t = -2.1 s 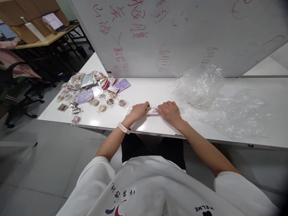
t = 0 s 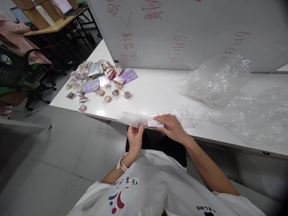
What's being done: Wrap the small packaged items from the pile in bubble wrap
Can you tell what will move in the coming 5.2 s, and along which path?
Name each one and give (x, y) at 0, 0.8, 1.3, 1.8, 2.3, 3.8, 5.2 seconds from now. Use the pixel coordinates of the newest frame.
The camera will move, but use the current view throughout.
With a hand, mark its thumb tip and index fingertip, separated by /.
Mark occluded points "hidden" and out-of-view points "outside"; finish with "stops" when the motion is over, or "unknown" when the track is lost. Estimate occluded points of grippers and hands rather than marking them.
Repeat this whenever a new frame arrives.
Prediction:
clear air-cushion wrap strip: (151, 121) (171, 120) (164, 114) (156, 116) (157, 116) outside hidden
crumpled clear plastic sheet: (216, 83) (216, 83) (216, 83) (216, 83) (216, 83) (216, 83) outside
left hand: (143, 124)/(140, 120) (166, 127)/(167, 115) (163, 126)/(167, 119) (153, 127)/(157, 119) (153, 124)/(155, 113) (152, 114)/(154, 108) (154, 115)/(154, 109)
right hand: (157, 127)/(153, 119) (188, 136)/(188, 129) (166, 128)/(169, 116) (158, 130)/(156, 120) (160, 123)/(159, 116) outside outside

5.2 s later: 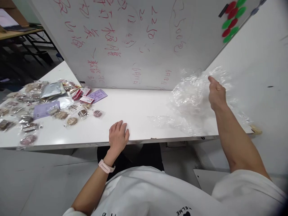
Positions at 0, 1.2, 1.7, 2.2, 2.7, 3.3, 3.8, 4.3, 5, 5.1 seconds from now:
crumpled clear plastic sheet: (196, 96) hidden hidden (147, 79) (134, 127) (118, 98) (153, 118) (151, 120) stops
left hand: (127, 129)/(126, 124) (127, 130)/(127, 124) (135, 119)/(127, 107) (100, 105)/(123, 102) (110, 115)/(120, 115) (71, 70)/(79, 56) (118, 119)/(114, 115) (88, 119)/(84, 111) (102, 116)/(102, 112) (102, 118)/(102, 114)

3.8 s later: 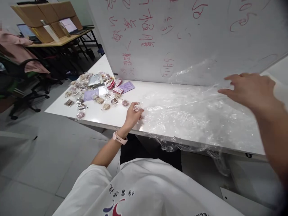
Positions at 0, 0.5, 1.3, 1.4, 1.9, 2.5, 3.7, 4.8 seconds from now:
crumpled clear plastic sheet: (182, 114) (177, 116) (178, 116) (178, 116) (178, 116) (178, 116) (182, 112) (174, 115)
pair of round snacks in clear wrappers: (125, 103) (125, 103) (126, 102) (127, 103) (159, 111) (155, 115) (157, 116) (148, 119)
left hand: (144, 110)/(140, 105) (117, 105)/(115, 98) (129, 105)/(129, 101) (128, 106)/(129, 103) (155, 110)/(158, 109) (139, 135)/(144, 121) (152, 118)/(153, 117) (125, 120)/(122, 125)
right hand: (214, 87)/(222, 83) (154, 117)/(152, 109) (155, 117)/(152, 109) (154, 118)/(152, 109) (159, 113)/(158, 101) (167, 147)/(160, 137) (162, 120)/(160, 112) (151, 124)/(146, 117)

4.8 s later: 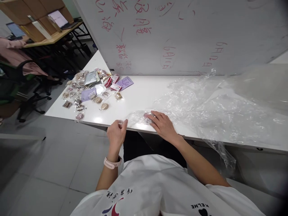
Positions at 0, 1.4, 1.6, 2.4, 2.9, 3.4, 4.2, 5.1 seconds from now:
crumpled clear plastic sheet: (176, 112) (181, 103) (169, 104) (162, 105) (157, 105) (154, 106) (154, 106) (154, 109)
pair of round snacks in clear wrappers: (148, 117) hidden hidden (159, 124) (159, 124) (155, 119) (155, 112) (154, 111)
left hand: (124, 120)/(122, 125) (159, 127)/(160, 118) (158, 127)/(160, 119) (153, 130)/(162, 126) (158, 125)/(161, 123) (156, 114)/(153, 112) (153, 107)/(149, 105) (155, 108)/(155, 108)
right hand: (152, 123)/(146, 116) (190, 67)/(186, 66) (171, 73)/(175, 71) (161, 116)/(157, 117) (179, 107)/(175, 105) (158, 126)/(154, 116) (155, 115)/(156, 109) (158, 112)/(156, 109)

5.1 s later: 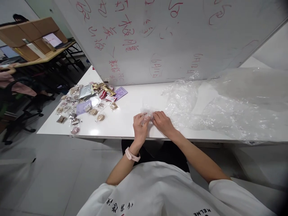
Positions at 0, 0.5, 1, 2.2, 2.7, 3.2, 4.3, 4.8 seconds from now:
crumpled clear plastic sheet: (149, 116) (153, 112) (174, 128) (254, 59) hidden hidden hidden hidden
pair of round snacks in clear wrappers: (150, 117) (152, 109) hidden hidden hidden hidden hidden hidden
red and white packet: (111, 98) (111, 98) (111, 98) (111, 98) (111, 98) (111, 98) hidden (101, 94)
left hand: (150, 114)/(150, 114) (151, 117)/(149, 120) (182, 132)/(181, 119) (175, 112)/(177, 103) (175, 112)/(176, 104) (162, 104)/(163, 100) (105, 95)/(101, 86) (105, 95)/(100, 92)
right hand: (153, 118)/(151, 115) (159, 115)/(156, 116) (178, 124)/(170, 128) (278, 37)/(273, 41) unknown

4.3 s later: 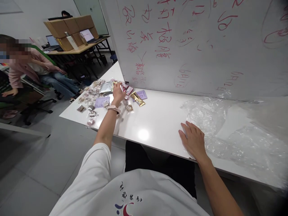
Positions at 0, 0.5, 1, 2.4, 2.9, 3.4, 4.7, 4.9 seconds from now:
red and white packet: hidden (121, 92) (160, 125) (162, 123) (162, 123) (148, 113) (168, 130) (168, 131)
clear bubble wrap sheet: hidden hidden hidden outside outside outside (173, 131) (173, 131)
left hand: (125, 94)/(122, 84) (123, 94)/(120, 90) (160, 127)/(161, 121) (164, 126)/(164, 119) (163, 126)/(164, 119) (151, 116)/(146, 109) (168, 134)/(170, 127) (167, 137)/(169, 127)
right hand: (181, 131)/(181, 125) (181, 131)/(181, 125) (181, 130)/(181, 124) outside unknown

